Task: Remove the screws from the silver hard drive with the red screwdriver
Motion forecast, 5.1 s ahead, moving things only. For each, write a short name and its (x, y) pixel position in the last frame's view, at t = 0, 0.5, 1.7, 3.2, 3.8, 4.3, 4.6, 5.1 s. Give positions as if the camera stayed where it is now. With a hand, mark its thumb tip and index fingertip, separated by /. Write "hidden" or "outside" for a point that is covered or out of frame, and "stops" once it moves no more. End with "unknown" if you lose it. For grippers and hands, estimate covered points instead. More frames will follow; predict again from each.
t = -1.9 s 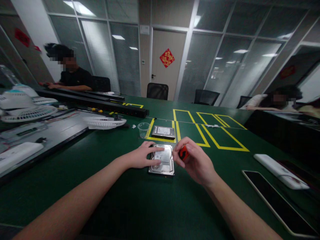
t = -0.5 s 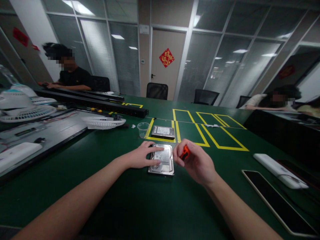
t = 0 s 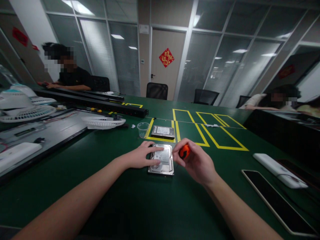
right hand: (188, 141)/(178, 151) (186, 145)/(180, 150) (185, 146)/(183, 152) (186, 144)/(181, 151) (184, 147)/(183, 153) (186, 143)/(180, 153) (184, 147)/(183, 149) (185, 147)/(184, 152)

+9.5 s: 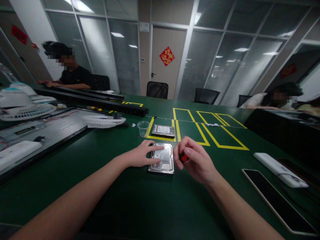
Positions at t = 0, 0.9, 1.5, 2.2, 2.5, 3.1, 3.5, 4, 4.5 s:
right hand: (184, 148)/(184, 153) (185, 147)/(181, 151) (185, 146)/(183, 152) (185, 147)/(184, 152) (188, 144)/(179, 150) (187, 144)/(181, 151) (186, 146)/(183, 152) (187, 142)/(181, 153) (185, 146)/(180, 153)

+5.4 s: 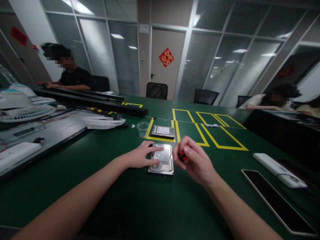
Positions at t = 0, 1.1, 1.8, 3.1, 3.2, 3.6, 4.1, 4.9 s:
right hand: (184, 148)/(182, 152) (184, 147)/(182, 155) (186, 145)/(181, 158) (187, 145)/(180, 153) (190, 141)/(179, 154) (183, 149)/(182, 154) (190, 140)/(179, 154) (190, 139)/(178, 151)

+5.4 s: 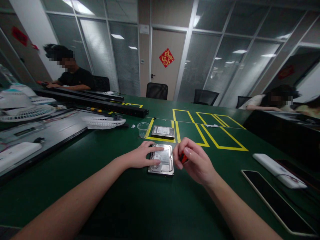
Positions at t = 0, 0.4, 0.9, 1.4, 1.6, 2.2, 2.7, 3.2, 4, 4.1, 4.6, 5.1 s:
right hand: (184, 149)/(183, 154) (190, 141)/(181, 154) (184, 148)/(183, 154) (190, 140)/(179, 154) (186, 144)/(180, 157) (185, 146)/(182, 157) (183, 150)/(181, 157) (186, 146)/(182, 158) (185, 146)/(181, 160) (184, 147)/(180, 162) (186, 145)/(180, 160) (187, 144)/(181, 156)

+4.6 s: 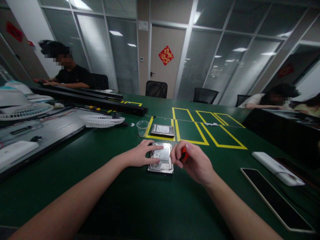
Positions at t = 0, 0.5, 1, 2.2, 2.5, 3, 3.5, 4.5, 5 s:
right hand: (186, 144)/(180, 159) (187, 142)/(181, 155) (188, 141)/(183, 155) (188, 142)/(183, 155) (185, 147)/(184, 152) (189, 140)/(182, 155) (186, 146)/(185, 152) (186, 149)/(184, 153) (189, 143)/(182, 156)

